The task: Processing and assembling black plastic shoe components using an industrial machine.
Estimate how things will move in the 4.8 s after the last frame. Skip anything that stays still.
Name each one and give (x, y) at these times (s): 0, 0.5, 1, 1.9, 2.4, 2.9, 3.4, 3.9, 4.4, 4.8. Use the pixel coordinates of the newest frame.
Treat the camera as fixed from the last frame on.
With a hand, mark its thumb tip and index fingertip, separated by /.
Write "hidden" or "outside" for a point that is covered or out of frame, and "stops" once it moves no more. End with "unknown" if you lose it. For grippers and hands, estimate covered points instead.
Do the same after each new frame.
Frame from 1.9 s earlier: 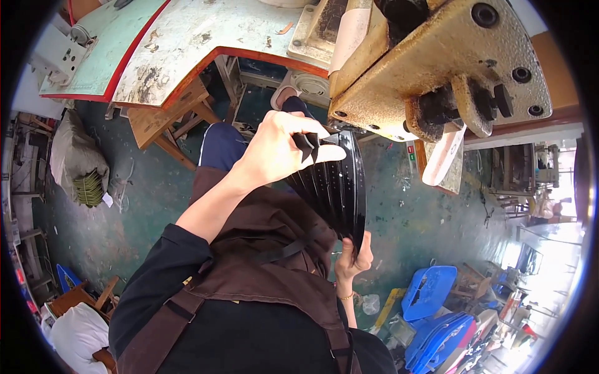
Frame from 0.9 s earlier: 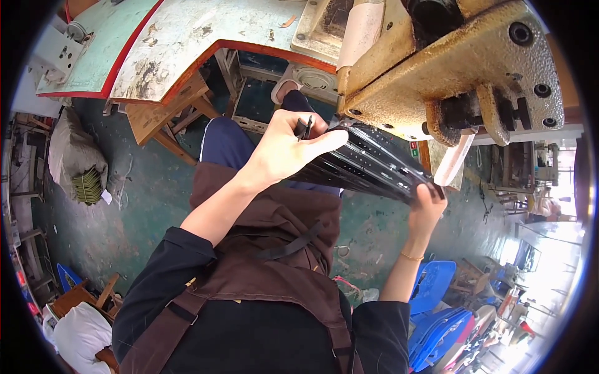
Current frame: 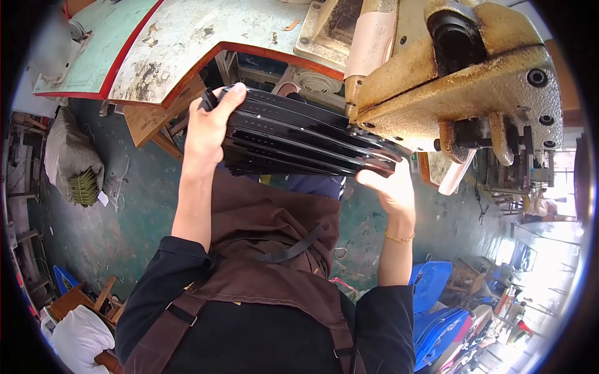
fan of glossy black strips: (299, 138) (275, 176) (316, 188) (341, 192) (339, 184) (364, 175) (374, 165) (349, 152) (284, 136) (271, 174)
bundle of pointed black strips: (210, 99) (168, 111) (176, 113) (325, 136) (311, 122) (306, 129) (301, 126) (264, 110) (183, 96) (147, 121)
left hand: (239, 90)/(244, 99) (178, 92)/(190, 95) (145, 90)/(149, 91) (351, 159)/(322, 137) (346, 149)/(319, 119) (345, 149)/(327, 128) (343, 142)/(331, 128) (303, 107)/(300, 116) (216, 88)/(216, 97) (143, 98)/(156, 107)
right hand: (357, 176)/(363, 152) (337, 187)/(336, 181) (371, 215)/(373, 200) (334, 245)/(334, 239) (333, 233)/(335, 230) (393, 217)/(393, 211) (434, 179)/(435, 175) (410, 163)/(419, 153) (339, 166)/(345, 155) (339, 196)/(339, 176)

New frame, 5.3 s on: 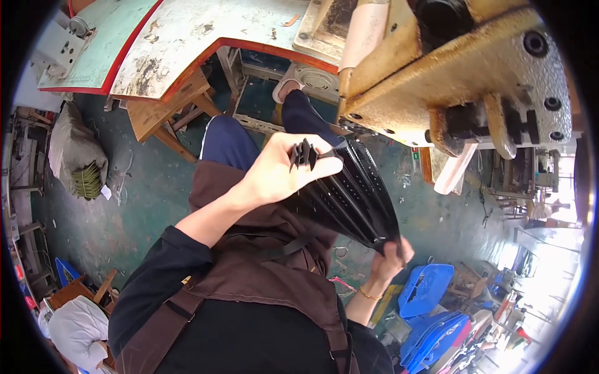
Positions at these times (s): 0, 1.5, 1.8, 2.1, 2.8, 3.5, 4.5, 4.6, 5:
fan of glossy black strips: (351, 194) (368, 174) (359, 163) (336, 150) (261, 134) (353, 179) (352, 183) (355, 190) (346, 180)
bundle of pointed black strips: (303, 155) (300, 126) (290, 119) (261, 104) (159, 100) (277, 139) (276, 150) (295, 155) (313, 133)
left hand: (331, 174)/(330, 163) (338, 145)/(322, 150) (328, 126)/(314, 136) (301, 106)/(296, 115) (190, 89)/(192, 95) (318, 150)/(308, 150) (319, 168)/(309, 161) (327, 175)/(319, 165) (338, 146)/(317, 134)
right hand: (384, 247)/(396, 237) (423, 200)/(430, 191) (420, 180)/(429, 168) (409, 167)/(424, 150) (312, 155)/(317, 144) (409, 206)/(419, 192) (407, 208)/(419, 194) (406, 218)/(418, 205) (341, 236)/(348, 226)

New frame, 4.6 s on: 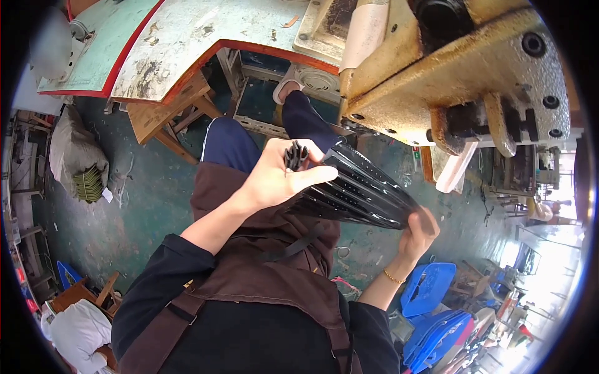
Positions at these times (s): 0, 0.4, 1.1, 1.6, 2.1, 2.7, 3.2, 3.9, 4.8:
fan of glossy black strips: (356, 190) (346, 179) (349, 174) (368, 158) (323, 137) (261, 130) (350, 195) (326, 181) (327, 179)
bundle of pointed black strips: (296, 156) (313, 134) (293, 126) (292, 121) (235, 101) (159, 103) (257, 136) (320, 119) (322, 114)
left hand: (328, 175)/(319, 166) (338, 146)/(317, 135) (332, 141)/(313, 125) (335, 132)/(322, 129) (271, 93)/(272, 105) (188, 85)/(189, 92) (288, 148)/(290, 123) (340, 150)/(318, 144) (340, 147)/(315, 142)
right hand: (407, 216)/(419, 203) (343, 236)/(350, 225) (362, 225)/(370, 216) (435, 179)/(441, 168) (397, 156)/(406, 142) (317, 155)/(320, 140) (399, 238)/(411, 228) (324, 232)/(326, 225) (317, 231)/(319, 226)

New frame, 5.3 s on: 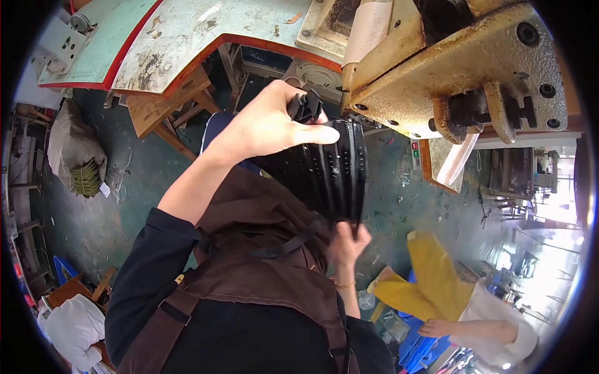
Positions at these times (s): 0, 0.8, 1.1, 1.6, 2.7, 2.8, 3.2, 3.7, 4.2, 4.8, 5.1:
fan of glossy black strips: (332, 171) (342, 143) (306, 129) (253, 149) (340, 176) (335, 176) (339, 171) (367, 157) (324, 133) (258, 132) (300, 180)
bundle of pointed black strips: (306, 108) (265, 98) (214, 87) (150, 107) (312, 124) (313, 121) (300, 114) (296, 114) (234, 89) (156, 98) (159, 118)
left hand: (329, 138)/(308, 135) (306, 103)/(301, 112) (250, 85)/(250, 88) (178, 93)/(179, 91) (332, 142)/(326, 137) (328, 142)/(322, 134) (321, 141)/(310, 138) (331, 135)/(324, 127) (272, 88)/(270, 96) (188, 81)/(188, 86) (144, 91)/(151, 99)
right hand: (334, 227)/(337, 226) (412, 162)/(422, 147) (381, 152)/(384, 138) (313, 168)/(313, 151) (341, 239)/(344, 225) (333, 239)/(335, 225) (353, 228)/(363, 224) (428, 173)/(435, 161) (392, 154)/(417, 133) (314, 160)/(314, 147) (380, 217)/(384, 204)

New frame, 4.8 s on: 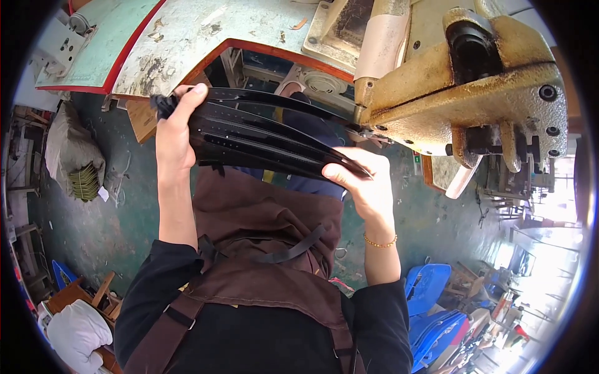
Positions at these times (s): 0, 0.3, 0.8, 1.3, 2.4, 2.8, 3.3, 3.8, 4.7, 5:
fan of glossy black strips: (271, 142) (312, 189) (359, 194) (340, 183) (354, 158) (304, 136) (268, 160) (354, 207) (348, 184) (352, 183)
bundle of pointed black strips: (165, 105) (168, 126) (325, 157) (320, 126) (281, 113) (205, 95) (161, 125) (185, 122) (321, 124) (307, 121)
left hand: (199, 87)/(199, 93) (153, 97)/(160, 105) (349, 169)/(342, 162) (340, 149)/(339, 141) (323, 115)/(320, 121) (243, 93)/(239, 98) (172, 98)/(169, 100) (190, 91)/(193, 95) (344, 147)/(328, 139) (342, 145)/(324, 137)
right hand: (327, 170)/(326, 158) (388, 225)/(393, 213) (376, 247)/(379, 241) (331, 235)/(332, 232) (420, 168)/(428, 154) (372, 164)/(379, 145) (332, 178)/(332, 163) (418, 230)/(435, 220) (336, 234)/(341, 229) (350, 233)/(354, 229)

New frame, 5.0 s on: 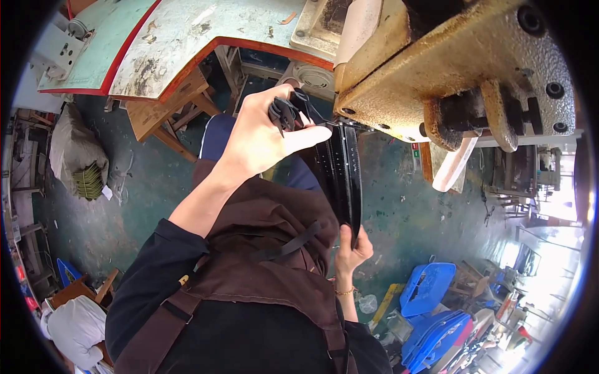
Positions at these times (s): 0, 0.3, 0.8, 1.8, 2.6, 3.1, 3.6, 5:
fan of glossy black strips: (341, 178) (367, 172) (354, 158) (256, 163) (362, 193) (333, 183) (323, 178) (330, 140)
bundle of pointed black strips: (286, 112) (297, 122) (275, 109) (143, 118) (298, 155) (306, 117) (293, 106) (240, 98)
left hand: (323, 136)/(304, 129) (337, 148)/(323, 146) (313, 109)/(310, 116) (160, 94)/(161, 89) (325, 174)/(324, 160) (337, 146)/(323, 144) (323, 138)/(310, 133) (273, 94)/(275, 100)
right hand: (344, 230)/(348, 225) (427, 199)/(429, 194) (426, 166)/(435, 151) (331, 171)/(326, 155) (397, 238)/(406, 235) (323, 240)/(331, 237) (313, 233)/(321, 230) (408, 158)/(415, 143)

